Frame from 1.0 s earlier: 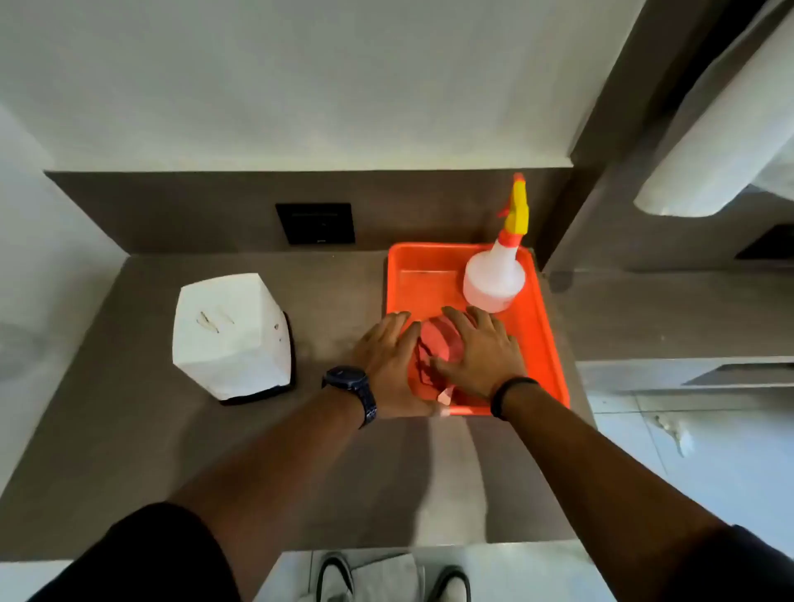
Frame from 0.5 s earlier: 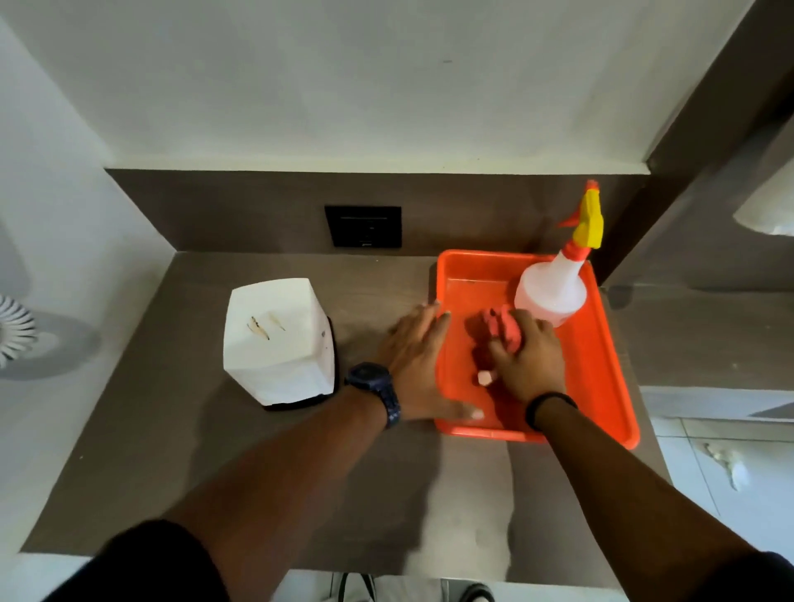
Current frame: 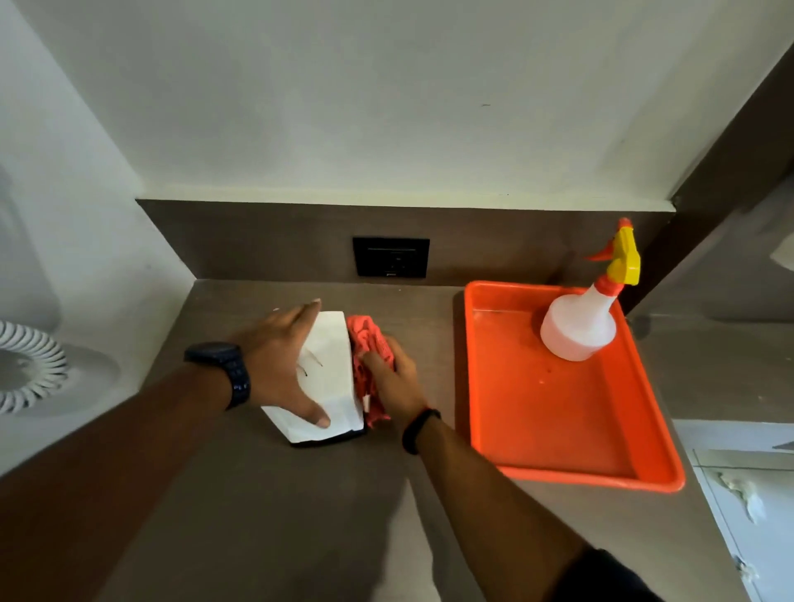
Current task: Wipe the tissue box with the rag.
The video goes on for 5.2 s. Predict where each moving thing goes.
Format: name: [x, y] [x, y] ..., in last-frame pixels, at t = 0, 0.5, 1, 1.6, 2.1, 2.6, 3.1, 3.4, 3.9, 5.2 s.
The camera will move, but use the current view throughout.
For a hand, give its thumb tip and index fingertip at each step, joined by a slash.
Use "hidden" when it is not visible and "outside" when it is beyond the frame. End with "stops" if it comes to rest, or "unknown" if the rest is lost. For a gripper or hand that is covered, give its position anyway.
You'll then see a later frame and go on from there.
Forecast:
red rag: [370, 360] [361, 340] [356, 325] [363, 348] [361, 339] [364, 345] [365, 350] [344, 334] [355, 332] [369, 394]
right hand: [360, 354]/[358, 336] [354, 318]/[349, 320] [351, 309]/[345, 310] [358, 328]/[354, 331] [360, 319]/[353, 323] [358, 326]/[349, 331] [360, 330]/[352, 338] [346, 314]/[338, 312] [352, 311]/[348, 311] [375, 361]/[364, 364]

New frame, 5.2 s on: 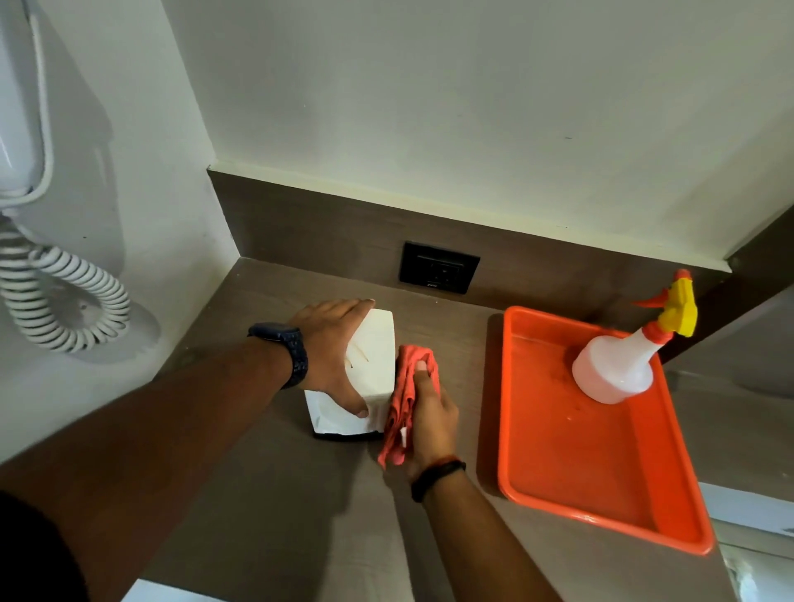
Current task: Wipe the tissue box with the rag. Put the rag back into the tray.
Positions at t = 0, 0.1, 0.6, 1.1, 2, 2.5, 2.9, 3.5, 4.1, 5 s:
red rag: [408, 397] [421, 387] [352, 326] [359, 317] [363, 326] [371, 337] [389, 342] [395, 340] [388, 327] [582, 358]
left hand: [369, 412]/[374, 296] [369, 416]/[372, 294] [351, 407]/[320, 263] [351, 403]/[316, 261] [354, 407]/[332, 268] [352, 407]/[342, 279] [351, 405]/[359, 304] [371, 407]/[378, 313] [363, 406]/[375, 309] [413, 414]/[396, 299]
right hand: [417, 366]/[402, 367] [434, 354]/[413, 350] [328, 338]/[338, 311] [335, 326]/[345, 300] [352, 331]/[357, 308] [373, 337]/[375, 312] [391, 327]/[383, 322] [393, 327]/[388, 315] [387, 307]/[380, 301] [600, 340]/[579, 330]

